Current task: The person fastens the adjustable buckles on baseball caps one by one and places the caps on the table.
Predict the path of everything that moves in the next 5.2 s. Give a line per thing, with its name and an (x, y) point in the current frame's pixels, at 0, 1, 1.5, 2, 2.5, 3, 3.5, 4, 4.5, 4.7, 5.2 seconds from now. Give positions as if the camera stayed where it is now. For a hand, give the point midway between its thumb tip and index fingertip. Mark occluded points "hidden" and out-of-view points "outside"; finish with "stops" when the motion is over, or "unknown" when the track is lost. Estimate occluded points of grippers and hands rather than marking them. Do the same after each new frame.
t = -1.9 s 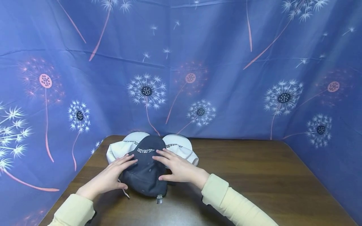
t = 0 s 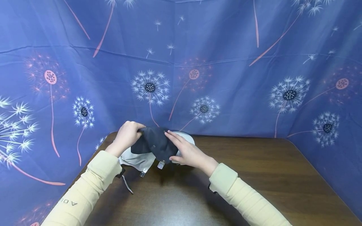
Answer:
black baseball cap: (155, 144) (170, 133) (179, 141) (182, 147) (188, 157) (191, 158) (191, 159) stops
left hand: (147, 131) (160, 123) (171, 133) (175, 140) (181, 146) (183, 146) (186, 139) (202, 141) (197, 138) (195, 136) (196, 134)
right hand: (170, 147) (189, 132) (203, 131) (219, 133) (219, 135) (216, 135) (214, 135) (213, 135) (214, 137) (214, 138) (212, 142)

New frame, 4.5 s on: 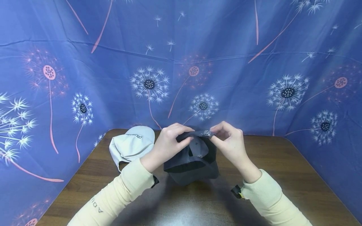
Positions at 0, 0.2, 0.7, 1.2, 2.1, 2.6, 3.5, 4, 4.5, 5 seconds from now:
left hand: (197, 135) (195, 133) (196, 131) (196, 131) (196, 131) (197, 130) (198, 131) (196, 142) (201, 165) (208, 166)
right hand: (214, 134) (213, 135) (212, 139) (212, 139) (204, 143) (208, 141) (211, 138) (212, 136) (210, 133) (210, 133)

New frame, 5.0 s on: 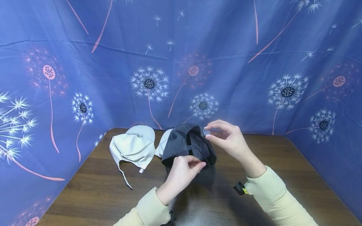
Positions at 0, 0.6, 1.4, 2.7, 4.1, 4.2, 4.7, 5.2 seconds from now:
black baseball cap: (189, 151) (189, 152) (190, 152) (193, 157) stops
left hand: (208, 165) (211, 165) (205, 165) (193, 146) (194, 131) stops

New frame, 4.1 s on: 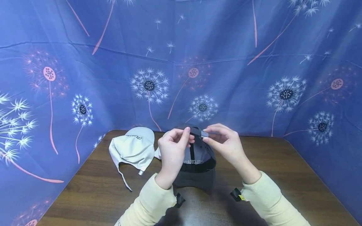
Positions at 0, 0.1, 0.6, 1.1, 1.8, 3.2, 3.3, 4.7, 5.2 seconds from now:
left hand: (194, 131) (195, 131) (196, 132) (194, 133) (196, 133) (200, 134) (200, 134) (196, 135) (200, 137)

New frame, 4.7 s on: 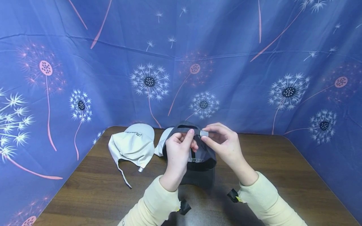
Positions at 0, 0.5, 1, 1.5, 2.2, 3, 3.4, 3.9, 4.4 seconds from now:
left hand: (198, 134) (202, 136) (198, 139) (195, 133) (199, 136) (200, 137) (199, 137) (203, 140) (202, 140)
right hand: (206, 135) (206, 136) (208, 134) (209, 134) (208, 136) (208, 134) (212, 138) stops

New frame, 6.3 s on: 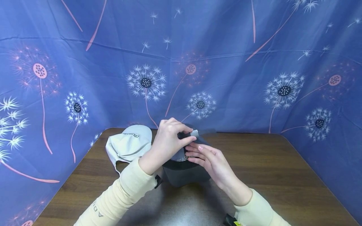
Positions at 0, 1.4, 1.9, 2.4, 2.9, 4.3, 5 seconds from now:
black baseball cap: (186, 161) (190, 163) (193, 164) (193, 166) (195, 159) (193, 138) (184, 130)
left hand: (198, 135) (200, 138) (190, 133) (175, 136) (177, 147) (180, 138) (168, 121)
right hand: (196, 147) (201, 138) (205, 136) (210, 136) (215, 131) (226, 134) (218, 150)

